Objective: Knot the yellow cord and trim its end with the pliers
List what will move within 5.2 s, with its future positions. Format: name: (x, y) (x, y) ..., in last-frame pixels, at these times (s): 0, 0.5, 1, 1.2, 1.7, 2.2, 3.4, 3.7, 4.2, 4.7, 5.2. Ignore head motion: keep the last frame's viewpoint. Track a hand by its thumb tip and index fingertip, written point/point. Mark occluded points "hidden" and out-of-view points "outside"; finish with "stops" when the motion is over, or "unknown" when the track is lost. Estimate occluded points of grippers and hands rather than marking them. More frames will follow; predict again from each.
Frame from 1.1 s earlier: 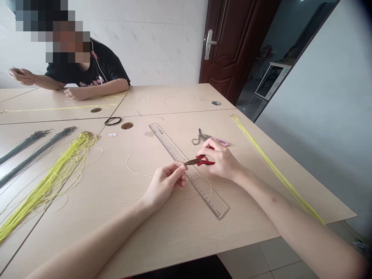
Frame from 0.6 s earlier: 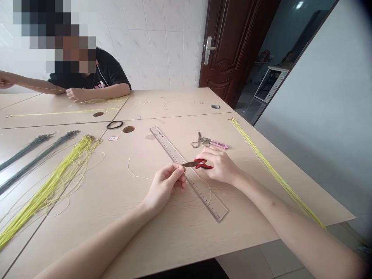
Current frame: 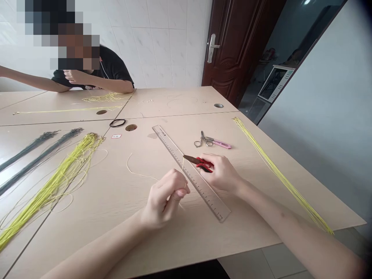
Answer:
red and black pliers: (198, 162) (206, 157) (197, 165) (204, 155) (235, 138) (236, 143) stops
single yellow cord: (183, 167) (189, 162) (180, 165) (179, 165) (182, 167) (184, 169) (183, 165) (159, 150) (164, 154) (168, 167) (181, 175)
clear plastic ruler: (189, 171) (189, 171) (189, 171) (189, 171) (189, 171) (189, 171) (189, 171) (187, 173) (214, 217) (276, 178) (241, 152)
left hand: (183, 190)/(190, 198) (186, 192)/(191, 199) (184, 165)/(185, 172) (182, 163)/(179, 171) (184, 164)/(180, 175) (185, 168)/(184, 175) (183, 166)/(182, 175) (160, 148)/(162, 153) (165, 151)/(166, 157) (171, 164)/(169, 174) (184, 177)/(180, 187)
right hand: (195, 167)/(200, 170) (200, 160)/(203, 161) (196, 168)/(199, 167) (201, 159)/(205, 159) (232, 141)/(238, 137) (201, 152)/(200, 153) (204, 156)/(202, 158) (194, 184)/(188, 174) (253, 268)/outside (278, 268)/(258, 273) (200, 164)/(195, 165)

